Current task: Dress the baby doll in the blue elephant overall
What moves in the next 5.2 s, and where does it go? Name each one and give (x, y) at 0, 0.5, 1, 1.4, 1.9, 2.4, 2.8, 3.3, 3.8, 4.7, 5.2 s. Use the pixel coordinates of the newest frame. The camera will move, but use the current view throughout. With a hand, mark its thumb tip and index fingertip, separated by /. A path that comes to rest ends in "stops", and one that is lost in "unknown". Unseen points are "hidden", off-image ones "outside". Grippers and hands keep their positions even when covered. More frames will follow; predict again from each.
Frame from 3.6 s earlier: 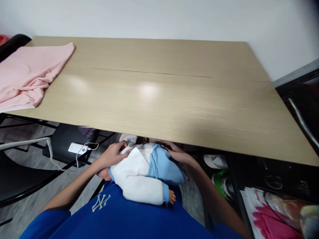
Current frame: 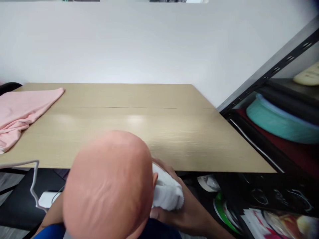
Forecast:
baby doll in white outfit: (127, 196) (142, 167) (138, 137) (137, 129) (138, 117) (138, 117) (137, 116) (137, 116) (137, 116) (137, 115) (136, 112)
right hand: (156, 231)/(154, 159) (155, 159)/(156, 143) (148, 122)/(146, 121) (149, 115)/(148, 113) (152, 119)/(155, 109) (153, 120)/(155, 110) (152, 120)/(156, 110) (152, 121)/(156, 110) (152, 121)/(156, 110) (156, 121)/(159, 113) (161, 147)/(157, 138)

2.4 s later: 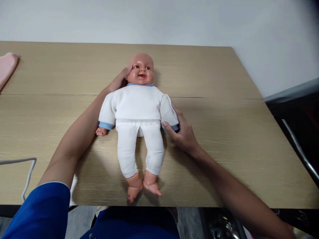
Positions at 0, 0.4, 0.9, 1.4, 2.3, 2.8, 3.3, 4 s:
baby doll in white outfit: (139, 114) (138, 112) (138, 112) (138, 111) (138, 108) (138, 117) stops
blue elephant overall: (167, 219) (167, 219) (167, 219) (167, 219) (167, 219) (167, 219) (150, 190) (155, 188)
left hand: (132, 65)/(144, 68) (132, 66)/(143, 69) (132, 66)/(144, 72) (131, 66)/(144, 72) (133, 64)/(129, 72) (190, 210)/(176, 167) (142, 214)/(137, 209) (144, 181)/(143, 168)
right hand: (163, 123)/(169, 104) (163, 124)/(169, 104) (162, 125)/(169, 104) (162, 124)/(169, 104) (168, 122)/(173, 107) (182, 192)/(180, 190) (153, 193)/(148, 183) (175, 189)/(173, 180)

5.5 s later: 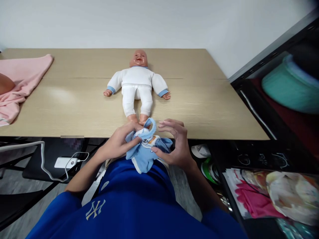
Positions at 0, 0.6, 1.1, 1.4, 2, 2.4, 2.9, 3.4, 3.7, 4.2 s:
blue elephant overall: (147, 149) (151, 145) (164, 145) (145, 146) (140, 148) (141, 142) (142, 135) (137, 122) (138, 125) (137, 125)
left hand: (142, 138)/(145, 133) (146, 133)/(152, 113) (151, 141)/(154, 138) (149, 133)/(149, 131) (137, 145)/(138, 138) (128, 138)/(129, 138) (125, 137)/(135, 129) (130, 121)/(125, 118) (129, 123)/(126, 122) (126, 122)/(125, 113)
right hand: (152, 145)/(162, 125) (167, 123)/(170, 124) (180, 112)/(171, 114) (153, 151)/(154, 143) (143, 144)/(138, 135) (144, 142)/(136, 133) (145, 125)/(139, 128) (140, 119)/(145, 120) (136, 121)/(141, 120) (139, 124)/(137, 116)

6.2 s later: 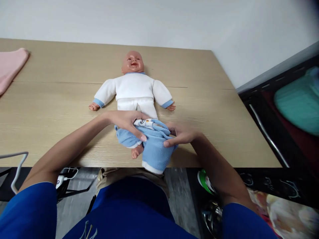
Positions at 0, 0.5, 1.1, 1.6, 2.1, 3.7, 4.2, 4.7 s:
blue elephant overall: (149, 139) (152, 137) (150, 130) (152, 133) (150, 132) (150, 144) (149, 137) (148, 133)
left hand: (147, 142)/(150, 134) (148, 133)/(153, 131) (145, 133)/(146, 130) (152, 141)/(150, 137) (146, 135)/(146, 128) (145, 144)/(149, 129) (149, 139)/(151, 125) (146, 139)/(144, 134)
right hand: (162, 147)/(162, 144) (172, 154)/(164, 147) (167, 146)/(148, 128) (153, 137)/(150, 124) (159, 134)/(155, 125) (161, 147)/(158, 143) (159, 142)/(159, 134) (161, 133)/(158, 129)

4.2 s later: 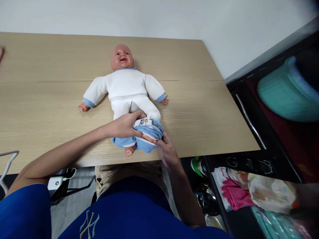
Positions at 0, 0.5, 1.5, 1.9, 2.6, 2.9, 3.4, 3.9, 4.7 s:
baby doll in white outfit: (128, 92) (128, 92) (128, 92) (128, 92) (128, 92) (128, 92) (128, 96) stops
blue elephant overall: (144, 133) (142, 130) (136, 125) (134, 123) (131, 115) (130, 109) stops
left hand: (144, 135)/(145, 122) (140, 136)/(138, 131) (119, 126)/(116, 125) (120, 124)/(116, 121) (116, 99)/(111, 103) (112, 89)/(108, 95) (108, 96)/(106, 97) (110, 94)/(106, 95) (104, 90)/(104, 98)
right hand: (153, 138)/(153, 129) (154, 129)/(151, 125) (150, 108)/(150, 109) (148, 110)/(150, 108) (143, 97)/(146, 98) (142, 90)/(145, 92) (146, 93)/(145, 93) (142, 98)/(147, 101) (147, 91)/(146, 93)

